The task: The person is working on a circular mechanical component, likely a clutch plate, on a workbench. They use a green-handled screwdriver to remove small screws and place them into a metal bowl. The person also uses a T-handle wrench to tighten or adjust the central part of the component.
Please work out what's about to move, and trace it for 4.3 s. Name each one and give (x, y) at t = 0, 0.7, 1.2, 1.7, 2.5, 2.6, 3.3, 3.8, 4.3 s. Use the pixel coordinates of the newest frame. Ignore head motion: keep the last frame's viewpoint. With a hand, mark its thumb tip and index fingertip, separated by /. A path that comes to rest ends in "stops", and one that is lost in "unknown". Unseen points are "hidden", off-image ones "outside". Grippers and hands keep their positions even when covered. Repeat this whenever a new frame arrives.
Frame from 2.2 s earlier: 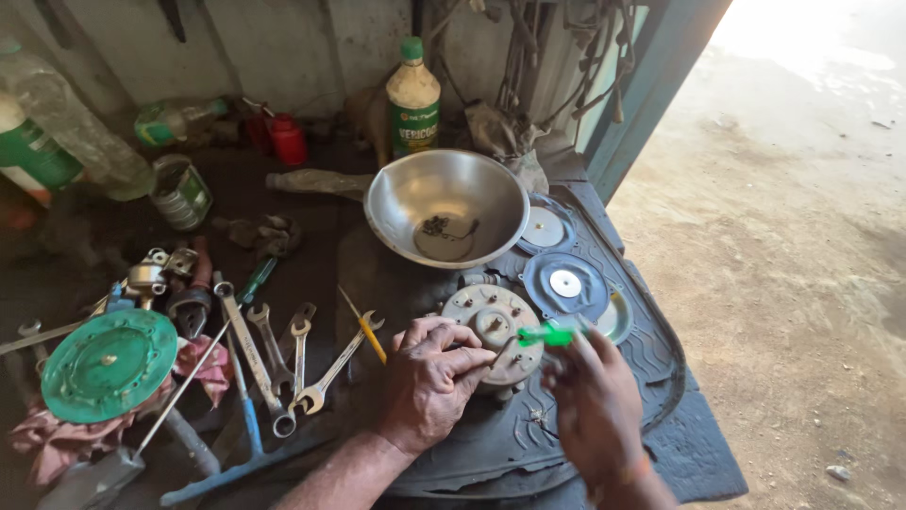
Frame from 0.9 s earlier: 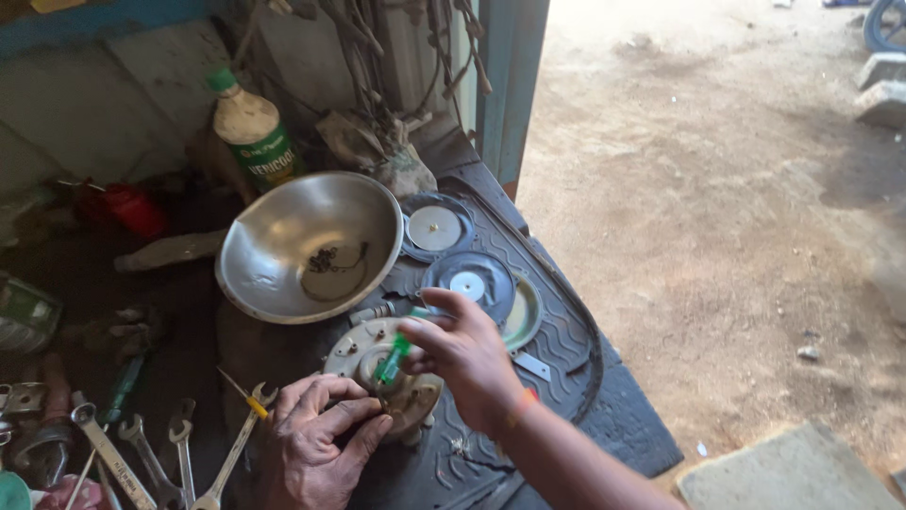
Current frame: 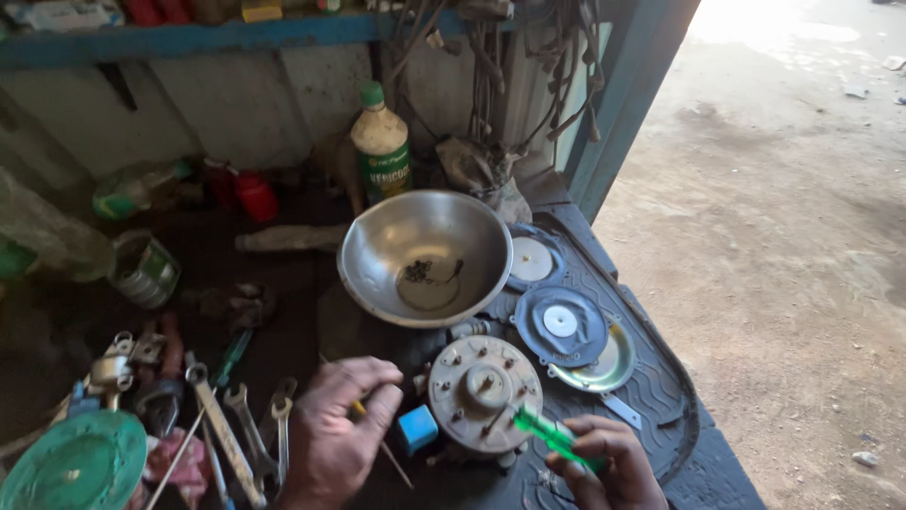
green-handled screwdriver: (552, 436) (553, 450) (538, 460) (522, 471) stops
small green spray can with red straw: hidden hidden hidden hidden (539, 496) (539, 493) (535, 472) (530, 469) (524, 467)
left hand: (395, 390)/(394, 377) (309, 38)/(297, 26) (325, 49)/(314, 35) unknown
right hand: (572, 457)/(581, 446) (563, 470)/(578, 448) (574, 486)/(575, 467) (592, 473)/(606, 440) outside/(523, 463) outside/(521, 471) (525, 445)/(508, 479) (520, 442)/(502, 476) (510, 441)/(492, 471)

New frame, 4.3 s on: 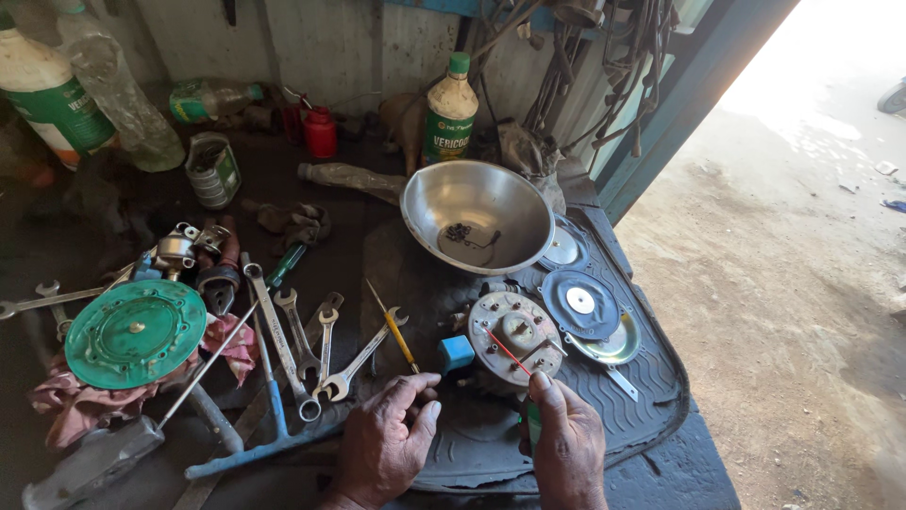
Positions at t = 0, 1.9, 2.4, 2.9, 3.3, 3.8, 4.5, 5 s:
small green spray can with red straw: (537, 417) (430, 204) (371, 197) (363, 167) (384, 197) stops
L-shaped metal hex key: (538, 348) (538, 348) (538, 348) (538, 348) (538, 348) (538, 348) (525, 290) (498, 312)
right hand: (543, 376)/(520, 401) (416, 202)/(434, 169) (368, 186)/(364, 164) (377, 154)/(374, 109) (592, 303)/(586, 296) (577, 450)/(565, 423) (555, 433)/(545, 408) (557, 431)/(549, 403)

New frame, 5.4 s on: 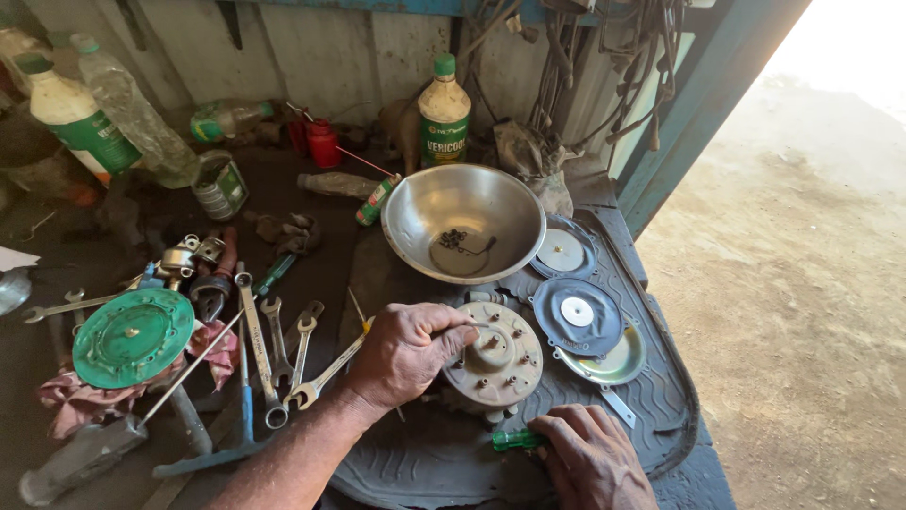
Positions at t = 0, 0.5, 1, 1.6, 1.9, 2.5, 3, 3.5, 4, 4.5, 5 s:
green-handled screwdriver: (518, 439) (518, 439) (520, 440) (561, 406) (532, 344) (525, 336) (466, 312) (500, 372) (556, 405) (537, 429) (515, 457)
L-shaped metal hex key: (474, 324) (485, 333) (489, 343) (481, 342) (484, 339) (482, 340) (471, 348) (472, 354) (483, 341) (471, 336) (470, 339)
left hand: (475, 335)/(473, 326) (484, 344)/(480, 336) (486, 348)/(470, 349) (469, 365)/(462, 354) (468, 367)/(460, 358) (467, 364)/(459, 356) (466, 367)/(457, 356) (462, 368)/(459, 356) (463, 369)/(461, 357) (454, 360)/(452, 347) (460, 373)/(454, 352)
right hand: (540, 453)/(534, 422) (543, 453)/(532, 418) (544, 452)/(533, 422) (597, 413)/(589, 394) (573, 347)/(566, 332) (566, 333)/(558, 321) (446, 283)/(447, 272) (521, 396)/(518, 369) (585, 408)/(584, 390) (489, 330)/(477, 319) (452, 364)/(452, 353)

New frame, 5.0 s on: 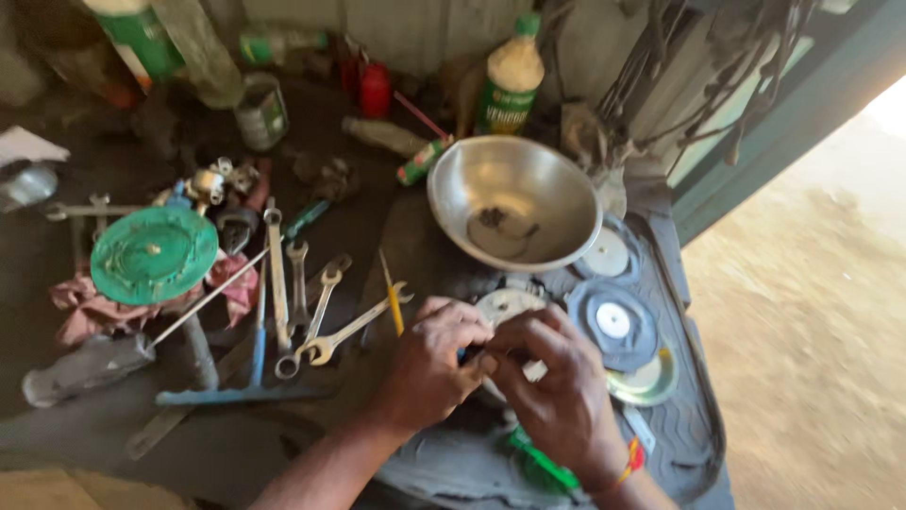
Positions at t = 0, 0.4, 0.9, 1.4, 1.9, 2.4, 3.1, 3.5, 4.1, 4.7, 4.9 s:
L-shaped metal hex key: (505, 321) (505, 324) (506, 327) hidden hidden hidden hidden (510, 328) (601, 269) (576, 345) (577, 351)
right hand: (493, 350)/(494, 337) (523, 307)/(511, 302) (528, 325)/(517, 307) (499, 348)/(492, 334) (488, 336)/(487, 333) (521, 302)/(516, 292) (485, 316)/(486, 314) (528, 307)/(523, 285) (590, 294)/(597, 260) (601, 330)/(602, 310) (587, 331)/(592, 311)

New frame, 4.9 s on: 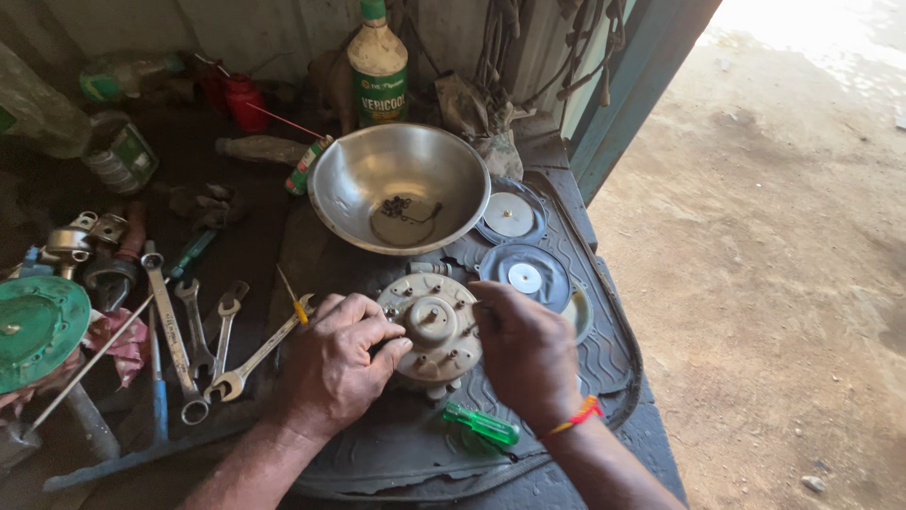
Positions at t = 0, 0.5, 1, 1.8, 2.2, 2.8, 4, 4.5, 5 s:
L-shaped metal hex key: (473, 327) (470, 303) hidden hidden hidden hidden hidden hidden hidden
left hand: (407, 345)/(393, 336) (414, 346)/(388, 338) (411, 352)/(401, 325) (414, 314)/(391, 313) (401, 217)/(391, 200) (459, 329)/(454, 293) (464, 327)/(464, 302) (471, 326)/(461, 307) (459, 329)/(460, 311)
right hand: (479, 307)/(480, 286) (468, 312)/(466, 284) (476, 331)/(453, 318) (473, 331)/(467, 302) (505, 298)/(497, 286) (474, 321)/(456, 296) (468, 321)/(459, 315) (488, 278)/(480, 273) (486, 299)/(483, 275)

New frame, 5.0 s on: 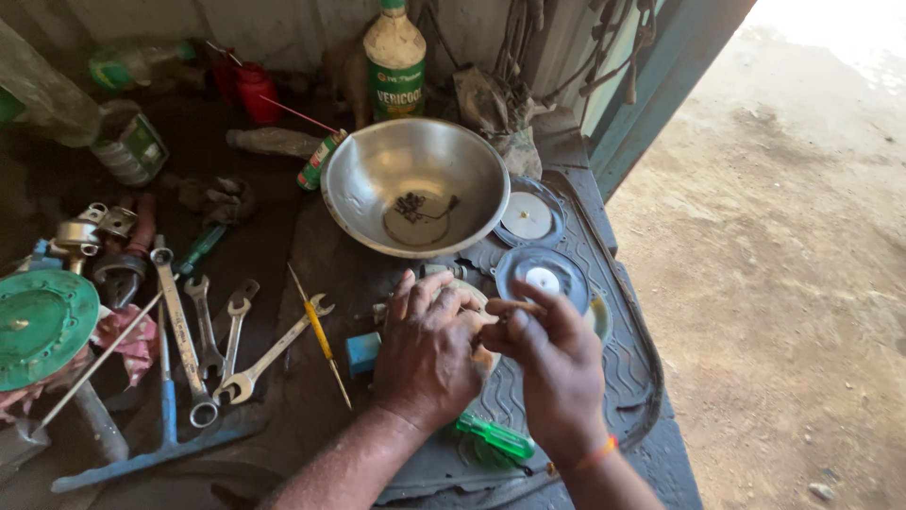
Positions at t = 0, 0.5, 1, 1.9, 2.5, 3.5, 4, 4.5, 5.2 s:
L-shaped metal hex key: hidden (515, 303) hidden hidden (491, 329) (542, 354) (542, 367) (536, 346) (518, 387)
left hand: (482, 344)/(484, 324) (489, 341)/(483, 322) (483, 343)/(487, 321) (488, 348)/(487, 328) (487, 346)/(487, 323) (496, 345)/(485, 322) (488, 290)/(466, 288) (433, 206)/(419, 217) (364, 266)/(383, 255)
right hand: (514, 314)/(510, 287) (505, 305)/(512, 280) (487, 332)/(484, 318) (520, 306)/(512, 287) (512, 312)/(504, 293) (563, 334)/(567, 311) (559, 353)/(561, 327) (532, 357)/(538, 322) (545, 367)/(550, 342)

